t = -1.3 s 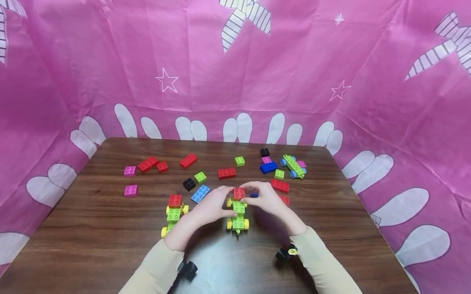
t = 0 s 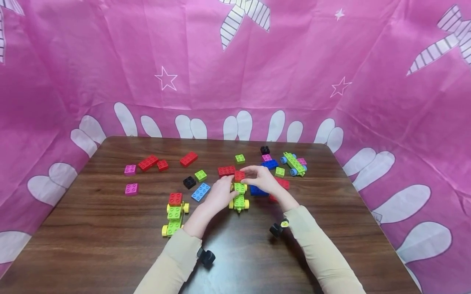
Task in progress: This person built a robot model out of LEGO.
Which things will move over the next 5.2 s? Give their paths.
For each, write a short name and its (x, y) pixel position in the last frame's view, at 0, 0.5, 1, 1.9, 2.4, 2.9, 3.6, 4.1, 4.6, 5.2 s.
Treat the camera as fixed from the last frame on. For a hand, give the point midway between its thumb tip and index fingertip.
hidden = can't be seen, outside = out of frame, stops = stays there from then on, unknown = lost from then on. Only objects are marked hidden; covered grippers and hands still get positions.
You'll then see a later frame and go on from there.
left hand: (241, 186) (242, 186) (239, 188) (228, 186) (214, 186) (205, 182) (199, 180) unknown
right hand: (244, 176) (245, 176) (245, 177) (240, 171) (221, 179) (207, 189) (200, 194) stops

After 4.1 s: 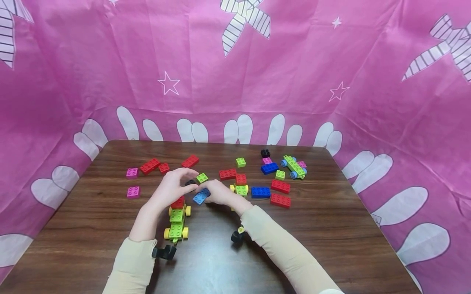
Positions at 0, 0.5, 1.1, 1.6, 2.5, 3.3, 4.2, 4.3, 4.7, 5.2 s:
light blue 2x4 brick: (202, 195) (203, 196) (203, 197) (210, 191) (225, 197) (229, 204) (233, 237) (233, 239) (233, 244) (233, 244)
right hand: (202, 198) (203, 199) (204, 198) (210, 194) (226, 198) (234, 208) (239, 243) (239, 245) stops

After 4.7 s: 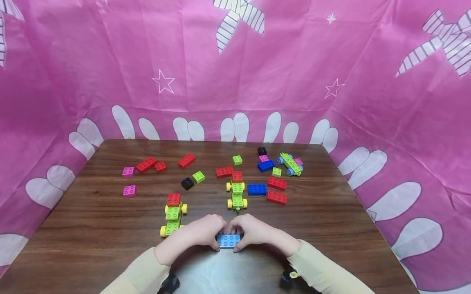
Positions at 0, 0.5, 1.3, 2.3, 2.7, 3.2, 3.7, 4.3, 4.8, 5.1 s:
red 2x4 brick: (277, 198) (277, 198) (277, 198) (276, 196) (276, 196) (260, 203) (243, 226) (241, 236) stops
right hand: (235, 246) (235, 246) (272, 197) (278, 198) (278, 198) (260, 207) (242, 231) (239, 242) stops

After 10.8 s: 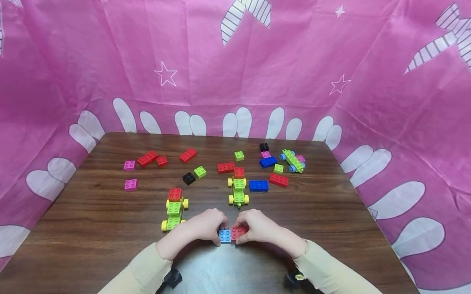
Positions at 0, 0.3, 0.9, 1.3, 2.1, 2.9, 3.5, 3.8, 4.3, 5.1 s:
left hand: (227, 243) (227, 242) (228, 243) (228, 243) (217, 209) (150, 146) (146, 150) (149, 152) (150, 157) (152, 158)

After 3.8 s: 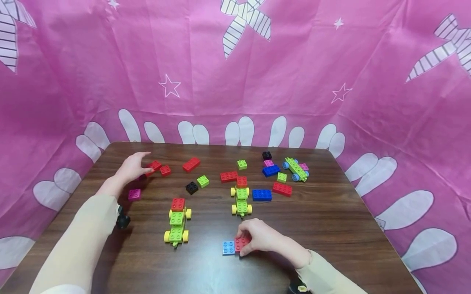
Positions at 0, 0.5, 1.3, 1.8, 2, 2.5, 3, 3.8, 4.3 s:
red 2x4 brick: (152, 168) (152, 167) (153, 167) (152, 160) (153, 157) (164, 157) (185, 169) (221, 226) (223, 237)
left hand: (153, 161) (154, 166) (155, 167) (156, 159) (156, 156) (168, 157) (193, 169) (230, 230) (229, 242)

